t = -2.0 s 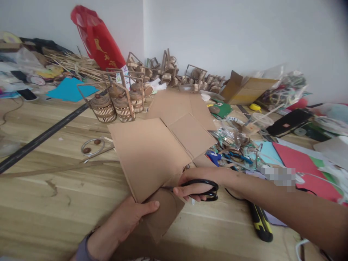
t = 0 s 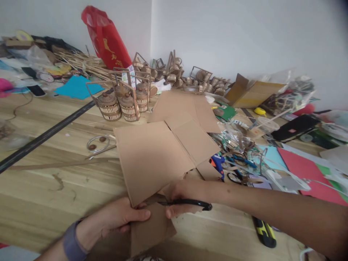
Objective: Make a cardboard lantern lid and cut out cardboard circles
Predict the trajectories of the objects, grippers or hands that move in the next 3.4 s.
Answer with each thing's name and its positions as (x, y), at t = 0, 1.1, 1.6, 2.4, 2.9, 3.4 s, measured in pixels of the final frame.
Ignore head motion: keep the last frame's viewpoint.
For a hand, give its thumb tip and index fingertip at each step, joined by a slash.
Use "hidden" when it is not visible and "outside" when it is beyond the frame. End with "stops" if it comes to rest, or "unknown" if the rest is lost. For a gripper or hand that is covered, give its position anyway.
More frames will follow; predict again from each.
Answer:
black-handled scissors: (184, 204) (210, 240) (223, 247) (232, 203) (239, 199) (218, 185)
large creased cardboard sheet: (162, 154) (163, 155) (167, 159) (164, 141) (172, 145) (144, 123)
small cardboard square: (151, 228) (146, 214) (146, 214) hidden hidden hidden
left hand: (152, 214)/(149, 216) (148, 173)/(152, 192) (157, 182)/(154, 179) (191, 207)/(180, 232) (181, 198)/(183, 208) (170, 198)/(164, 232)
right hand: (165, 216)/(186, 212) (203, 260)/(211, 260) (214, 260)/(198, 248) (219, 183)/(214, 193) (225, 179)/(217, 187) (217, 177)/(221, 174)

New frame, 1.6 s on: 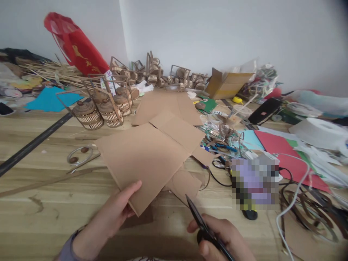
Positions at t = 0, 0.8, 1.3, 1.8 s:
black-handled scissors: (206, 229) (211, 187) (216, 182) (200, 173)
large creased cardboard sheet: (152, 158) (144, 141) (152, 144) (121, 127)
left hand: (143, 182)/(142, 180) (174, 199)/(168, 225) (163, 193)/(169, 201) (155, 195)/(152, 228)
right hand: (195, 242)/(186, 236) (198, 172)/(196, 182) (203, 167)/(199, 176) (196, 166)/(202, 163)

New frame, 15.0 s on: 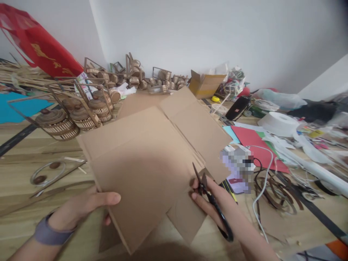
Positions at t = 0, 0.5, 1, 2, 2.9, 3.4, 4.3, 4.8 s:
black-handled scissors: (210, 199) (188, 195) (180, 206) (163, 208) (163, 212) (163, 210) (160, 201) (160, 202)
large creased cardboard sheet: (155, 159) (156, 145) (161, 151) (162, 158) (163, 161) (163, 161) (157, 158) (157, 159)
small cardboard piece with a drawn circle: (187, 215) (154, 197) (133, 195) (127, 200) (127, 201) (127, 200) (121, 201) (121, 201)
right hand: (190, 193)/(193, 191) (168, 184)/(174, 181) (161, 200)/(162, 196) (146, 191)/(154, 218) (146, 197)/(153, 220) (143, 198)/(155, 219) (132, 191)/(152, 210) (132, 192)/(154, 210)

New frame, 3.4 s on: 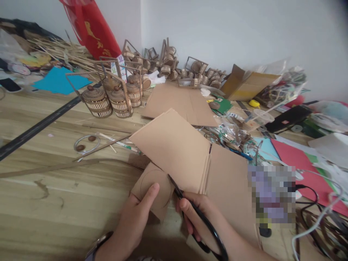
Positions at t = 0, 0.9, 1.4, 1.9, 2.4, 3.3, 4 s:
black-handled scissors: (194, 214) (196, 205) (196, 207) (202, 208) (198, 208) (192, 208) (215, 214)
large creased cardboard sheet: (193, 161) (188, 157) (188, 158) (187, 158) (186, 159) (194, 163) (194, 163)
small cardboard piece with a drawn circle: (154, 190) (152, 191) (151, 190) (151, 192) (150, 193) (151, 198) (150, 203)
left hand: (158, 182)/(157, 183) (158, 185)/(161, 187) (155, 181)/(160, 180) (157, 183)/(161, 186) (157, 186)/(156, 187) (156, 191)/(160, 192) (141, 199)/(141, 184)
right hand: (177, 195)/(180, 217) (170, 186)/(181, 209) (168, 186)/(184, 210) (168, 187)/(187, 207) (162, 190)/(184, 207) (163, 195)/(176, 208) (211, 219)/(198, 203)

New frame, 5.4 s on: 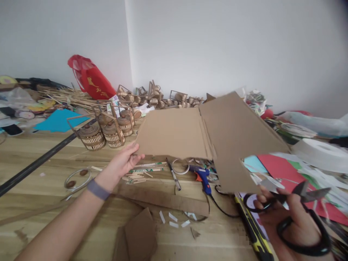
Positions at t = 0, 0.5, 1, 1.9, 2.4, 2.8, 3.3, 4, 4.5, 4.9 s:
black-handled scissors: (293, 210) (246, 210) (191, 212) (187, 189) (185, 203) (182, 219) (180, 204) (185, 217) (184, 225) (176, 226)
large creased cardboard sheet: (209, 134) hidden hidden (171, 127) stops
small cardboard piece with a drawn circle: (141, 236) (141, 236) (141, 236) (143, 235) (167, 208) (161, 218) (141, 196) (152, 208) (153, 225) (146, 219)
right hand: (282, 187)/(267, 188) (232, 198)/(234, 198) (192, 210)/(185, 204) (185, 190)/(186, 181) (171, 200)/(175, 189) (166, 217)/(170, 203) (182, 204)/(178, 194) (174, 209)/(177, 196) (166, 219)/(169, 204) (172, 231)/(161, 219)

